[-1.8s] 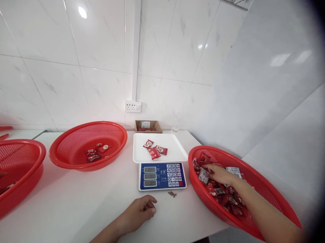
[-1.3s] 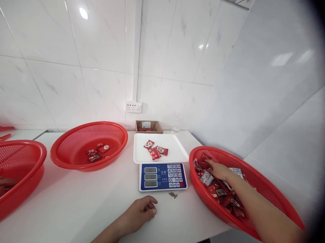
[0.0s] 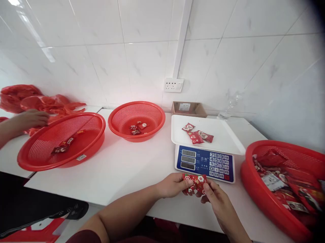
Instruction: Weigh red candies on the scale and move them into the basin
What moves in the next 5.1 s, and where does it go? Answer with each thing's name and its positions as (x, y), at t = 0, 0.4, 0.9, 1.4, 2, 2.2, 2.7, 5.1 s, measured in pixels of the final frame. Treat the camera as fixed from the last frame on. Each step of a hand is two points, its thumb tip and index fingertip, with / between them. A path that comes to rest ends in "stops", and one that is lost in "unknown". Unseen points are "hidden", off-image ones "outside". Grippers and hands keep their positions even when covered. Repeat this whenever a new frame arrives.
bright red candy packet: (196, 138) (196, 138) (196, 138) (197, 133) (196, 131) (201, 130) stops
red packet with white and gold pattern: (194, 184) (196, 187) (193, 186) (193, 189) (193, 186) (190, 179) (189, 158) (192, 133)
left hand: (194, 180)/(196, 190) (194, 178)/(195, 190) (196, 184)/(191, 185) (195, 186)/(191, 186) (195, 186)/(191, 186) (192, 178)/(191, 174) (185, 167)/(185, 165) (189, 169)/(192, 175)
right hand: (203, 183)/(198, 182) (202, 182)/(198, 189) (207, 165)/(204, 164) (193, 137)/(193, 134) (187, 135)/(187, 141) (199, 147)/(196, 147) (189, 163)/(187, 157) (302, 220)/(278, 199)

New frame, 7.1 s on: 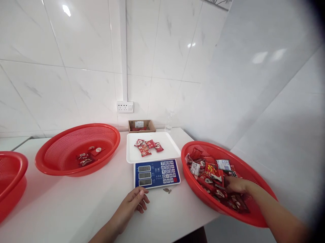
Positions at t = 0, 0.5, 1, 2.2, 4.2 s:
left hand: (144, 188)/(148, 194) (144, 189)/(148, 194) (145, 192)/(148, 197) (145, 192)/(148, 197) (162, 190)/(159, 192)

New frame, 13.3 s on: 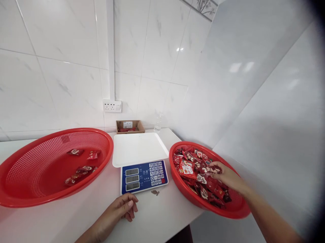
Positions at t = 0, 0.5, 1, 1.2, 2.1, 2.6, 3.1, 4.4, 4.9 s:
dark red oblong candy packet: hidden hidden (207, 148) (179, 140) (136, 146) stops
dark red candy packet: hidden hidden hidden hidden (163, 141) (151, 152) (151, 152) hidden hidden
glossy red candy packet: hidden hidden hidden hidden hidden hidden hidden (216, 177) (223, 164)
left hand: (134, 199)/(138, 203) (134, 201)/(138, 204) (134, 201)/(137, 204) (135, 203)/(137, 205) (135, 208)/(137, 207) (135, 206)/(136, 205) (135, 205)/(137, 205) stops
right hand: (211, 174)/(209, 167) (194, 164)/(193, 163) (205, 148)/(204, 147) (181, 140)/(180, 138) (162, 141)/(162, 143) (160, 143)/(160, 142) (178, 153)/(175, 149) (212, 181)/(210, 172) (216, 163)/(217, 160)

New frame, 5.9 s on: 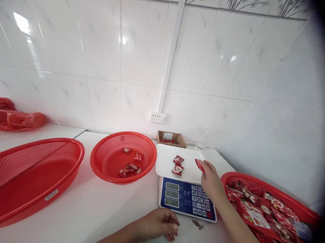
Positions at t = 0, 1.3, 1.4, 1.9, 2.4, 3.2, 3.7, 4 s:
glossy red candy packet: (200, 165) (186, 165) stops
gold snack packet: hidden hidden hidden hidden hidden outside (254, 202) (237, 183)
left hand: (179, 230)/(178, 226) (178, 223)/(177, 223) (178, 223)/(177, 223) (179, 221)/(178, 222) (180, 224)/(179, 223) (180, 223)/(179, 223) (179, 226)/(178, 224) (180, 229)/(177, 225)

